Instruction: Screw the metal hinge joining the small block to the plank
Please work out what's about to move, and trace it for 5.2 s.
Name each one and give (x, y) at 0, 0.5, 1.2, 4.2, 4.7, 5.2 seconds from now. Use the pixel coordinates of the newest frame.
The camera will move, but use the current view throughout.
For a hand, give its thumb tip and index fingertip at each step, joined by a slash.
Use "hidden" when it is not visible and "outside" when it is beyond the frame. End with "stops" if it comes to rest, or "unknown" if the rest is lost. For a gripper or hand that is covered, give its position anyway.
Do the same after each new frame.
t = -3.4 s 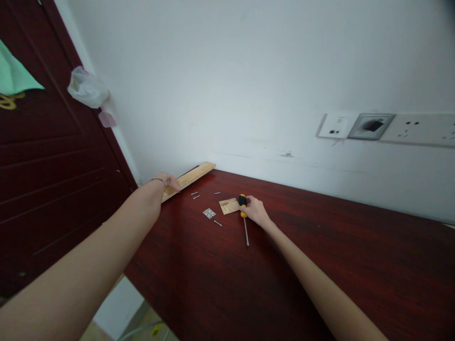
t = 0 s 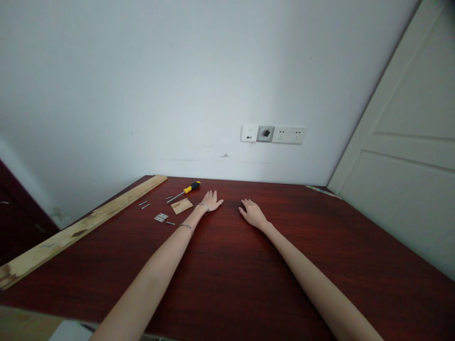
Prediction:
long wooden plank: (98, 216) (98, 216) (98, 216) (104, 218) (110, 185) (178, 176)

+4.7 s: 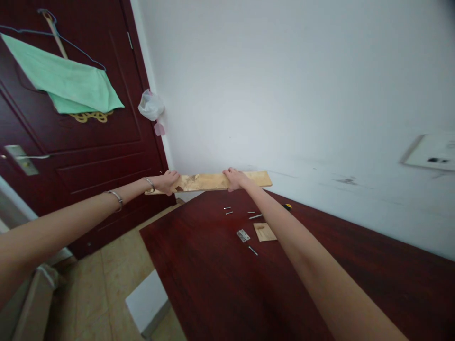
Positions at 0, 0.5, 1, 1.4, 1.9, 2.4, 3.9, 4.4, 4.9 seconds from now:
long wooden plank: (209, 182) (275, 194) (402, 309) outside outside outside outside (405, 340) outside
left hand: (170, 195)/(179, 182) (221, 175)/(232, 167) (311, 204)/(328, 204) (391, 240)/(404, 249) (387, 245)/(408, 257) (378, 243)/(399, 256) unknown
right hand: (230, 192)/(224, 175) (279, 212)/(283, 190) (383, 310)/(410, 284) outside outside (388, 339)/outside (361, 315)/(417, 320) (360, 310)/(421, 315) (380, 281)/(392, 270)

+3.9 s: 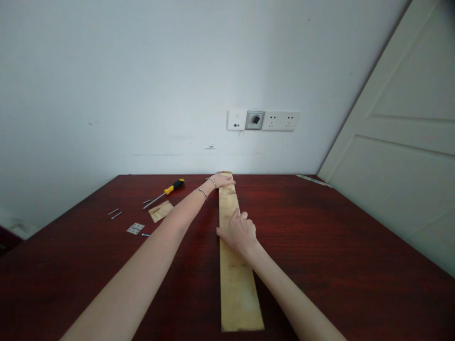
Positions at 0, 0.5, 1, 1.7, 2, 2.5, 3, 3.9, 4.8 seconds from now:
small wooden block: (161, 211) (161, 211) (161, 211) (161, 211) (161, 211) (162, 213) (163, 213) (211, 193) (204, 213)
right hand: (218, 228)/(238, 212) (217, 226)/(239, 209) (223, 204)/(228, 195) (217, 198)/(216, 193) (222, 196)/(220, 192) (228, 194)/(224, 195) (229, 193)/(226, 193) (235, 202)/(231, 198) (236, 201)/(232, 199)

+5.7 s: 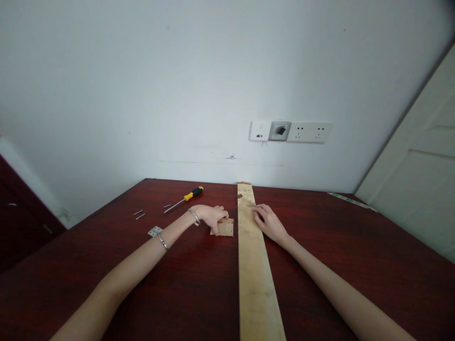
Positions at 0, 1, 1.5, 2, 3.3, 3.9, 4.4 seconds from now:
metal hinge: (155, 231) (155, 231) (155, 231) (156, 234) (156, 233) (159, 230) (199, 201)
left hand: (216, 238)/(226, 222) (220, 224)/(230, 206) (185, 197)/(189, 194) (155, 231)/(146, 234) (161, 235)/(152, 239) (162, 231)/(157, 228) (197, 209)/(198, 198)

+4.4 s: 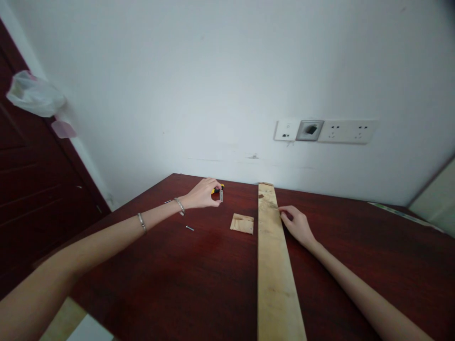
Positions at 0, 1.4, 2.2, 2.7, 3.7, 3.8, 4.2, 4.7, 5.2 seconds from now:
metal hinge: (221, 195) (259, 202) (266, 200) stops
left hand: (219, 202)/(220, 192) (257, 211)/(263, 198) (262, 210)/(266, 196) (260, 208)/(264, 195) (260, 210)/(266, 197) (261, 210)/(267, 197) (261, 210)/(267, 198) (259, 209)/(266, 200) (262, 209)/(268, 195)
right hand: (282, 214)/(278, 212) (262, 203)/(260, 202) (263, 200)/(262, 200) (268, 195)/(263, 198) (263, 202)/(261, 200) (262, 203)/(261, 200) (261, 202)/(261, 200) (261, 201)/(260, 200) (264, 199)/(261, 200)

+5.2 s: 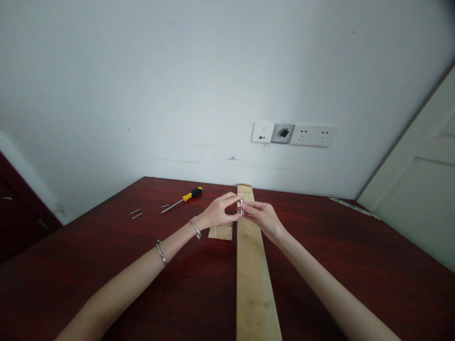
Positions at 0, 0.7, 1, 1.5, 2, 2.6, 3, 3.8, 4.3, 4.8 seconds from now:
left hand: (240, 214)/(246, 200) (238, 205)/(238, 199) (243, 207)/(247, 211) (246, 204)/(251, 205) (242, 202)/(246, 206) (242, 203)/(243, 209) (243, 206)/(245, 206) (243, 208)/(248, 200) (243, 206)/(244, 205) (243, 207)/(242, 207)
right hand: (242, 205)/(240, 205) (246, 203)/(246, 205) (249, 202)/(248, 203) (244, 205)/(245, 203) (244, 206)/(241, 206) (245, 208)/(245, 204) (243, 207)/(243, 205) (247, 203)/(246, 202) (246, 204)/(244, 205) (247, 204)/(248, 195)

